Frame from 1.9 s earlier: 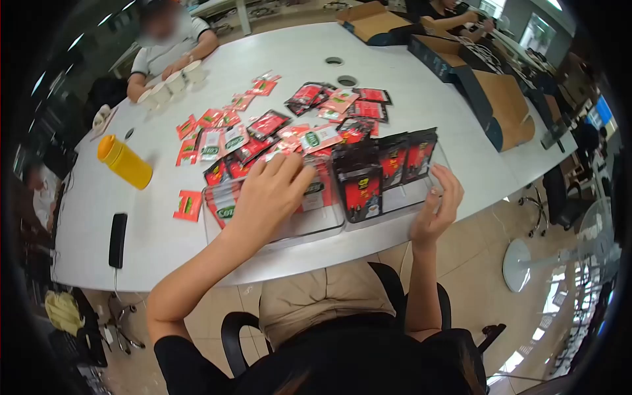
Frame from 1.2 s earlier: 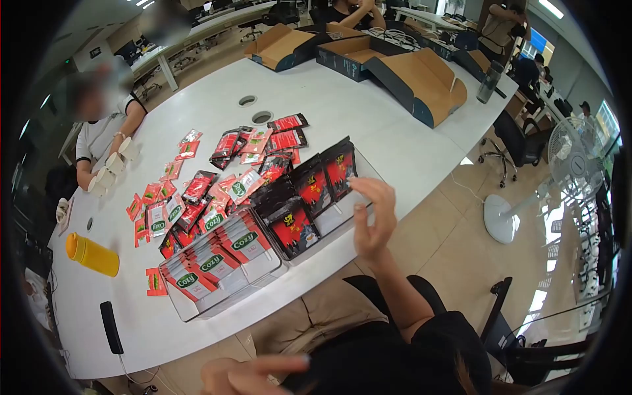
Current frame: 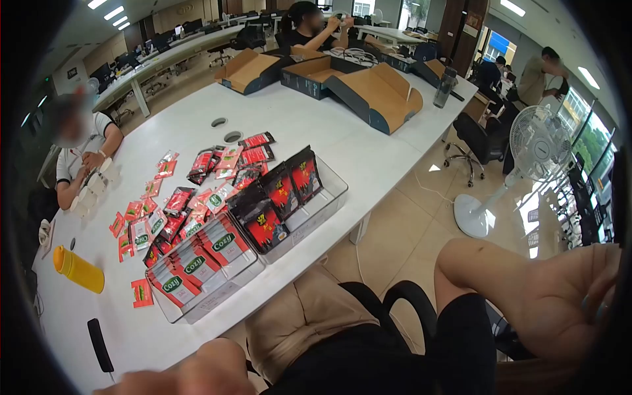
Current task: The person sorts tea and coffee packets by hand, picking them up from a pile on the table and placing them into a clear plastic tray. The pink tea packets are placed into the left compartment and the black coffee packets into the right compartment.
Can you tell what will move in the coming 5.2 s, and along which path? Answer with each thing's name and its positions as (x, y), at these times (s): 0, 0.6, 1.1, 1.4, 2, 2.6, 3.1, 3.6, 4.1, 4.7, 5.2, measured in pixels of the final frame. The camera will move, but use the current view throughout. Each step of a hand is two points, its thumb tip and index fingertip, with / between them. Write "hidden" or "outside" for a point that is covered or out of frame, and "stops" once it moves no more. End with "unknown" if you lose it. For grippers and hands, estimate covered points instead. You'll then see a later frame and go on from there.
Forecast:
black coffee packet: hidden hidden (150, 256) (150, 256) (150, 256) hidden hidden hidden hidden (80, 222) (266, 258)
black coffee packet: hidden hidden (167, 244) (167, 244) (167, 244) (167, 244) (167, 244) (167, 244) (163, 226) (83, 247) (236, 288)
black coffee packet: (172, 224) (172, 224) (172, 224) (172, 224) (172, 224) (172, 224) (172, 224) (171, 216) (169, 213) (113, 272) (258, 317)

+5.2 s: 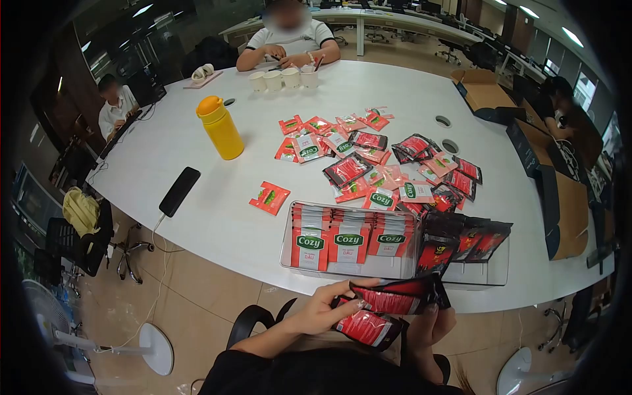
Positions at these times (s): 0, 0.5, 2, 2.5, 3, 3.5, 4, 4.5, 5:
black coffee packet: (423, 290) (441, 268) (435, 260) stops
black coffee packet: (385, 298) (349, 287) (374, 301) (379, 293) (402, 300) (478, 251) (473, 260) (480, 259) (482, 268)
black coffee packet: (367, 326) (343, 320) (355, 331) (358, 325) (379, 331) (390, 330) (398, 317) (402, 307) (466, 306)
left hand: (357, 305)/(362, 303) (324, 289)/(333, 281) (341, 297)/(351, 289) (346, 295)/(358, 283) (364, 305)/(376, 293) (386, 312)/(397, 300) (390, 323)/(391, 273) (398, 312)/(396, 287) (425, 323)/(434, 296)
right hand: (428, 305)/(430, 282) (470, 277)/(465, 269) (436, 271)/(442, 203) (434, 270)/(437, 203) (422, 302)/(434, 289) (489, 266)/(493, 255) (475, 271)/(477, 274) (465, 292)/(469, 282) (493, 312)/(499, 302)

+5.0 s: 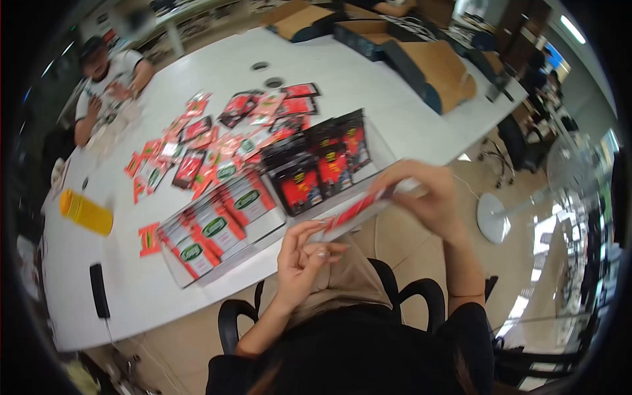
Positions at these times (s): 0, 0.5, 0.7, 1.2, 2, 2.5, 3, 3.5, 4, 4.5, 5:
black coffee packet: (355, 209) (336, 170) (333, 171) (331, 156) stops
pink Cozy tea packet: (151, 175) (151, 175) (151, 175) (151, 175) (151, 175) (146, 167) (168, 152) (193, 136) (181, 135) (166, 135) (263, 249)
pink Cozy tea packet: (172, 150) (172, 150) (172, 150) (172, 150) (172, 150) (172, 150) (175, 143) (172, 142) (168, 142) (162, 141) (245, 266)
pink Cozy tea packet: hidden hidden hidden hidden hidden hidden hidden hidden hidden (170, 147) (258, 276)
left hand: (323, 252)/(317, 221) (303, 266)/(309, 247) (296, 268)/(302, 250) (295, 264)/(301, 249) (132, 221)/(137, 210) (147, 174)/(146, 155) (178, 159)/(181, 136) (182, 149)/(198, 123) (195, 149)/(201, 129) (152, 155)/(155, 145) (231, 283)/(235, 261)
right hand: (384, 197)/(380, 184) (337, 165)/(335, 146) (337, 163)/(339, 150) (335, 186)/(328, 178) (351, 170)/(345, 164) (356, 169)/(346, 164) (358, 168)/(347, 165) (360, 169)/(348, 166) (360, 168)/(350, 165) (358, 169)/(348, 167) (274, 254)/(280, 233)

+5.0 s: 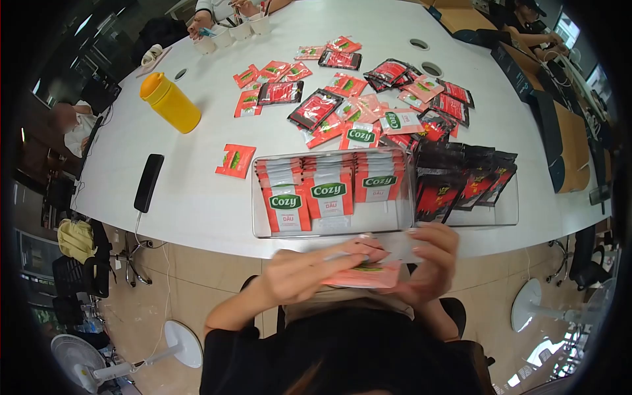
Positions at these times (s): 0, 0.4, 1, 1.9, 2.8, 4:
pink Cozy tea packet: (380, 249) (400, 216) (280, 210) (285, 202) stops
pink Cozy tea packet: (355, 261) (221, 221) (219, 189) (227, 187) (353, 260) (380, 203)
pink Cozy tea packet: (361, 276) (223, 226) (218, 189) (221, 188) (319, 278) (321, 248)
left hand: (325, 266)/(348, 250) (232, 241)/(206, 226) (216, 202)/(200, 183) (221, 199)/(191, 184) (315, 273)/(312, 255) (316, 268)/(296, 233)
right hand: (397, 266)/(415, 248) (397, 228)/(397, 215) (285, 218)/(265, 194) (286, 261)/(278, 225) (356, 263)/(357, 260) (396, 208)/(385, 192)

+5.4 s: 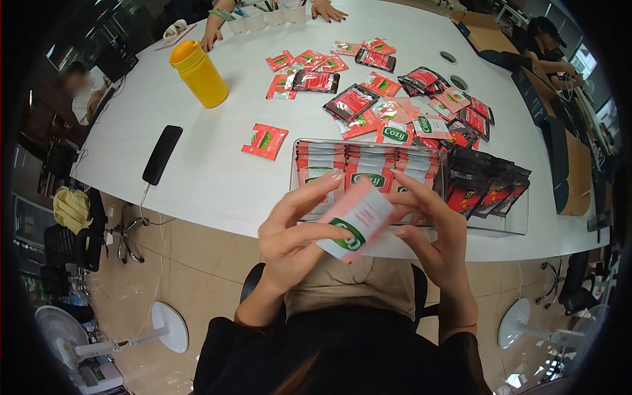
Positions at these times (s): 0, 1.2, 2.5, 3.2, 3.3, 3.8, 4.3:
pink Cozy tea packet: (355, 220) (369, 200) (367, 187) stops
black coffee packet: (351, 103) (351, 103) (351, 103) (355, 88) (352, 87) (345, 82) (359, 70)
black coffee packet: (315, 81) (315, 81) (315, 81) (328, 84) (330, 85) (339, 88) (357, 76)
left hand: (332, 229)/(346, 225) (337, 201)/(373, 130) (292, 129)/(306, 106) (349, 108)/(352, 78) (340, 105)/(352, 79) (337, 88)/(348, 74) (339, 82)/(358, 65)
right hand: (393, 225)/(399, 180) (374, 250)/(390, 216) (531, 225)/(524, 215) (533, 226)/(541, 211) (533, 226)/(541, 211) (530, 227)/(540, 212) (527, 228)/(539, 215)

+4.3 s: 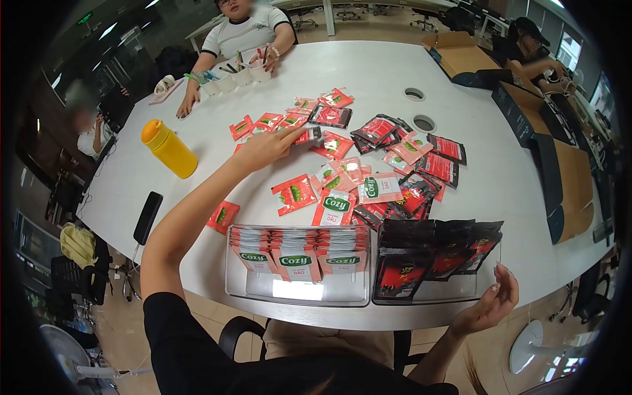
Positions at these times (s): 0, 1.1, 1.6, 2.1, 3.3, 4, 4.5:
black coffee packet: (304, 135) (335, 125) (280, 111) (162, 168) (311, 308) (312, 306) (314, 316)
black coffee packet: (306, 140) (338, 127) (285, 113) (187, 165) (326, 320) stops
black coffee packet: (330, 117) (340, 129) (287, 116) (198, 174) (435, 290) (432, 280) (412, 302)
left hand: (285, 152)/(302, 130) (325, 132)/(334, 118) (283, 123)/(282, 109) (188, 178)/(194, 164) (327, 327)/(325, 303) (321, 327)/(319, 299) (322, 331)/(324, 302)
right hand: (494, 291)/(511, 273) (494, 286)/(506, 272) (494, 284)/(503, 272) (489, 298)/(499, 285) (454, 277)/(463, 265) (441, 290)/(440, 292) (336, 331)/(349, 317)

